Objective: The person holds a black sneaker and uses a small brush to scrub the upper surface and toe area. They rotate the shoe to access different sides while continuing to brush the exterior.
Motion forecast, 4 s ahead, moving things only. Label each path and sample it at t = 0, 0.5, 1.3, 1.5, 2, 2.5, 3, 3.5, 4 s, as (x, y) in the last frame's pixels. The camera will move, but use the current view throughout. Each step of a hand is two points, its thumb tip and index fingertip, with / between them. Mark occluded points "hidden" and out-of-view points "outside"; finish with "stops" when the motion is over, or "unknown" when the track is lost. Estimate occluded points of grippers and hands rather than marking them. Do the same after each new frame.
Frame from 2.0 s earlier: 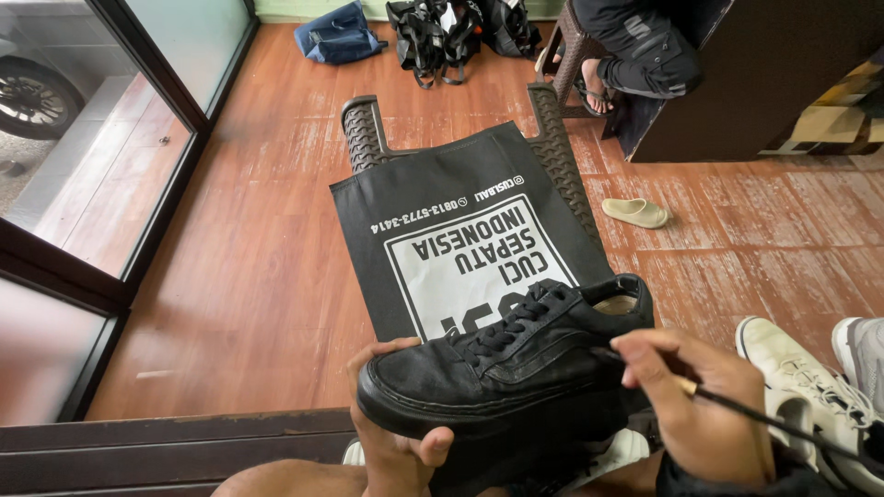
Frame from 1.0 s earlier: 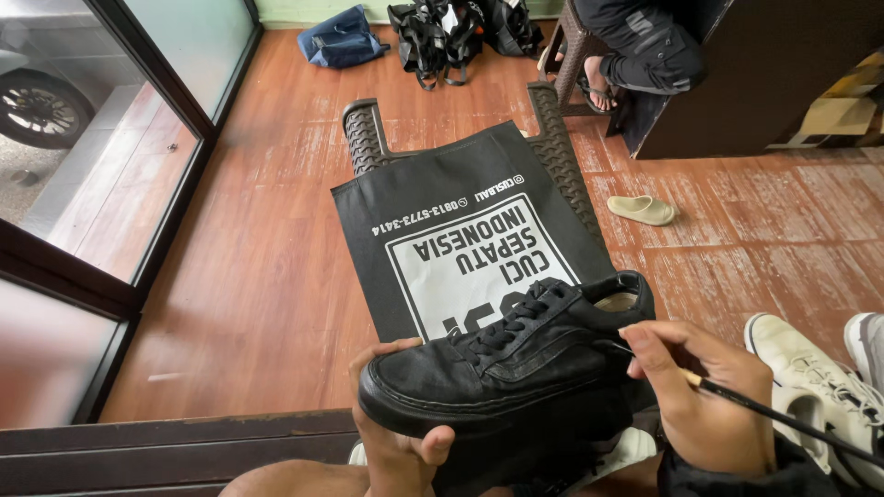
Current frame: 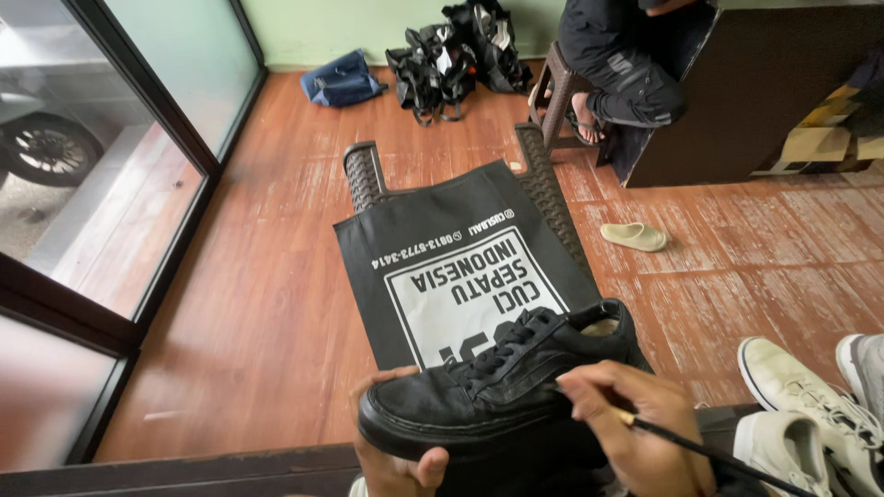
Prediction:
small black-handled brush: (688, 443) (724, 437) (699, 451) (721, 438) (699, 455) (719, 435) (704, 450) (708, 440) (709, 451)
right hand: (572, 380)/(571, 388) (604, 366)/(598, 375) (583, 391)/(575, 395) (601, 364)/(595, 375) (577, 391)/(568, 397) (593, 371)/(586, 372) (588, 383)/(579, 392) (581, 371)/(577, 380) (578, 378)/(571, 387)

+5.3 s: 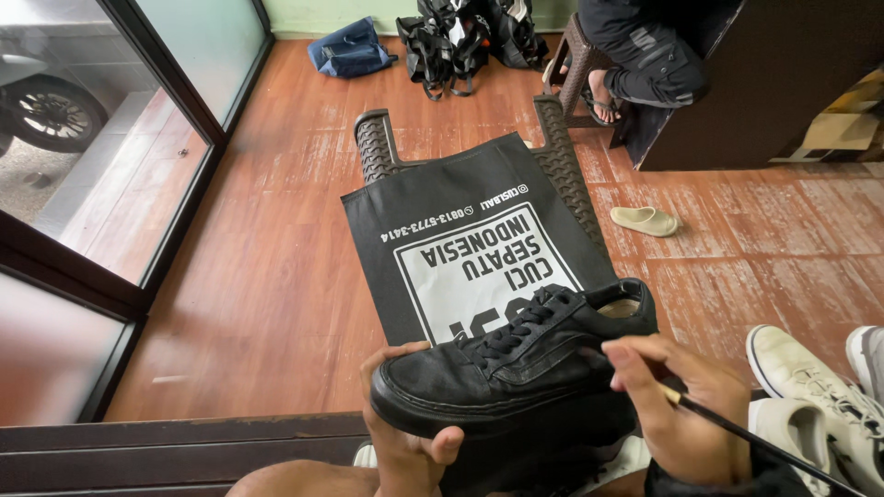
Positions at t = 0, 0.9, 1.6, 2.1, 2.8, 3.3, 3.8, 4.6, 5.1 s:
small black-handled brush: (732, 428) (734, 429) (726, 426) (764, 418) (768, 407) (750, 433) (694, 450) (741, 427) (747, 437)
right hand: (614, 353)/(604, 359) (610, 356)/(601, 361) (601, 354)/(593, 362) (627, 339)/(623, 340) (640, 336)/(633, 336) (621, 354)/(615, 358) (577, 379)/(573, 386) (610, 353)/(602, 352) (617, 353)/(611, 356)

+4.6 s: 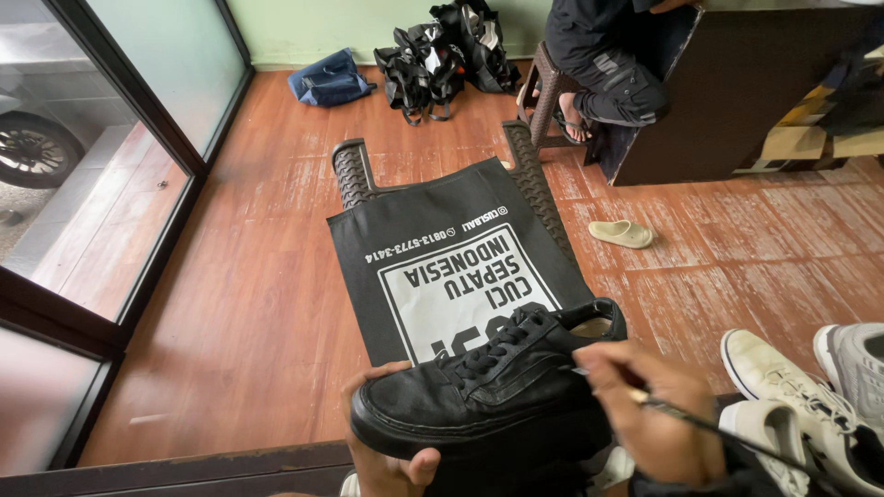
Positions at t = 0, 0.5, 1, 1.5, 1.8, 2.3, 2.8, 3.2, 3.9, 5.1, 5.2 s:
small black-handled brush: (704, 425) (709, 434) (691, 419) (754, 399) (764, 386) (754, 394) (708, 404) (688, 430) (690, 431) (631, 452) (656, 440)
right hand: (583, 362)/(576, 362) (588, 362)/(583, 365) (576, 367)/(571, 367) (643, 328)/(640, 334) (656, 320)/(652, 326) (645, 327)/(641, 327) (607, 351)/(607, 345) (586, 366)/(573, 367) (571, 365)/(562, 370) (527, 392)/(524, 401) (542, 380)/(538, 387)

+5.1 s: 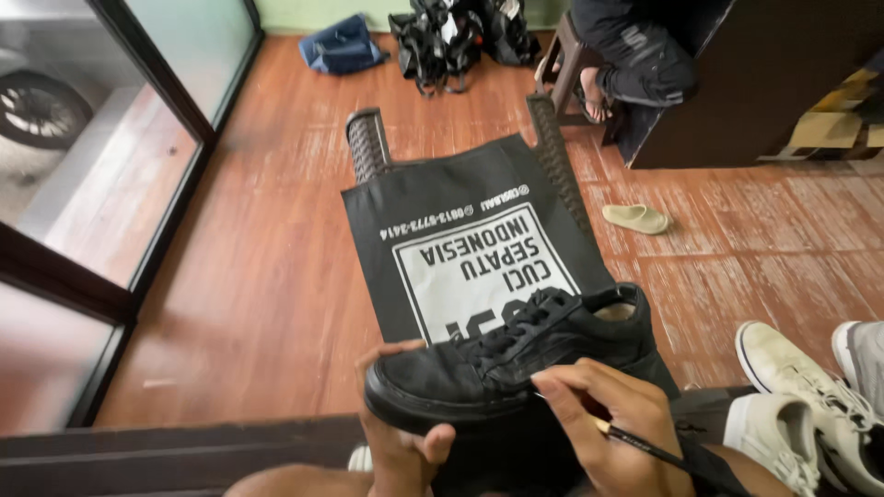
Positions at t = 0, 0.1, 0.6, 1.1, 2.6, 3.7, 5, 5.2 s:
small black-handled brush: (660, 453) (687, 441) (680, 420) (695, 441) (745, 418) (745, 410) (681, 442) (725, 425)
left hand: (450, 432)/(405, 352) (450, 431)/(412, 355) (454, 427)/(407, 351) (461, 434)/(411, 358) (457, 442)/(406, 356) (452, 441)/(410, 354) (463, 448)/(416, 359) (462, 445)/(419, 360)
right hand: (550, 385)/(546, 394) (566, 373)/(560, 379) (583, 360)/(573, 369) (590, 363)/(582, 368) (622, 346)/(610, 347) (626, 336)/(618, 337) (579, 376)/(572, 372) (615, 353)/(607, 349)

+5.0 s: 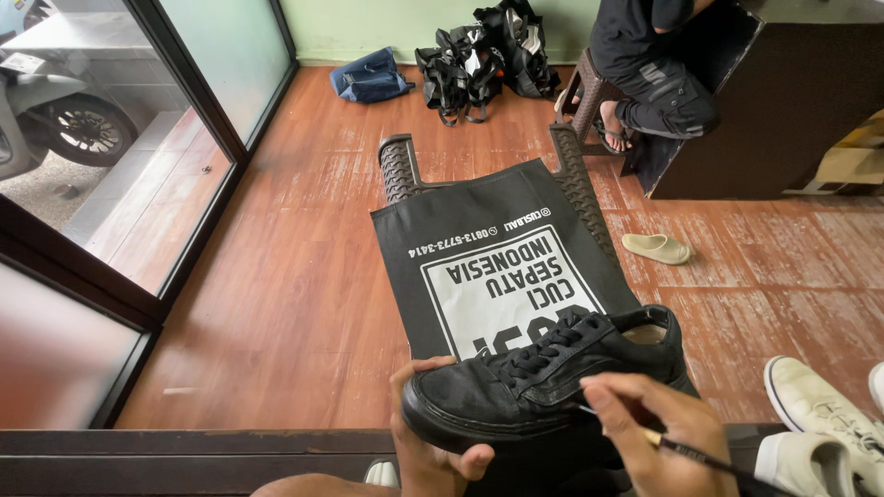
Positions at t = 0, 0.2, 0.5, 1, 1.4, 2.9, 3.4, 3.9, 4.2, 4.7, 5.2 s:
black sneaker: (546, 385) (543, 384) (544, 384) (544, 389) (545, 383) (640, 459) (651, 463) (609, 398) (645, 395) (655, 385) (588, 414)
small black-handled brush: (704, 460) (750, 445) (747, 439) (741, 465) (724, 457) outside outside (760, 410) (787, 431) (795, 434) (760, 449)
right hand: (601, 389)/(594, 386) (638, 368)/(629, 365) (633, 367)/(624, 362) (630, 377)/(621, 375) (619, 375)/(615, 372) outside/(783, 365) outside/(784, 370) (699, 318)/(667, 296) (683, 344)/(662, 345) (690, 363)/(694, 372) (670, 335)/(620, 313)

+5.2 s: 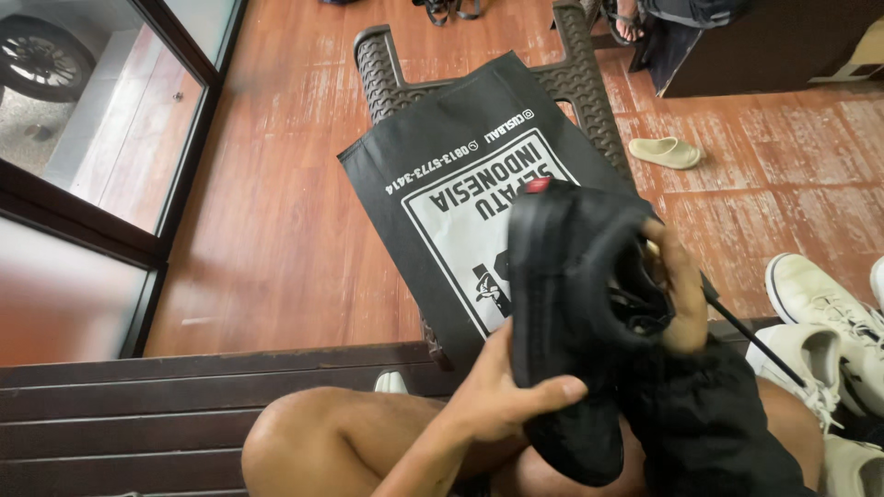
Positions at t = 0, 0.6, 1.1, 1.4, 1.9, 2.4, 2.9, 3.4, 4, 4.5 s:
black sneaker: (583, 318) (529, 272) (502, 208) (481, 211) (473, 202) stops
small black-handled brush: (757, 342) (621, 293) (583, 369) (669, 221) (573, 250) (589, 261) (581, 278) (588, 265) (588, 264) (611, 258)
black tote bag with white logo: (490, 218) (522, 185) (566, 195) (550, 170) stops
left hand: (578, 384)/(570, 320) (474, 254)/(542, 243) (429, 192)/(491, 173) (412, 194)/(485, 172) (419, 211)/(476, 194) (417, 214)/(472, 200) (416, 215)/(470, 200) (416, 215)/(476, 201) (416, 214)/(478, 205) (418, 211)/(474, 196)
right hand: (675, 235)/(623, 215) (590, 269)/(605, 215) (563, 291)/(582, 231) (641, 189)/(576, 209) (567, 231)/(520, 268) (524, 276)/(515, 276) (511, 280)/(503, 289) (520, 272)/(512, 277) (519, 268)/(510, 277) (524, 263)/(514, 271)

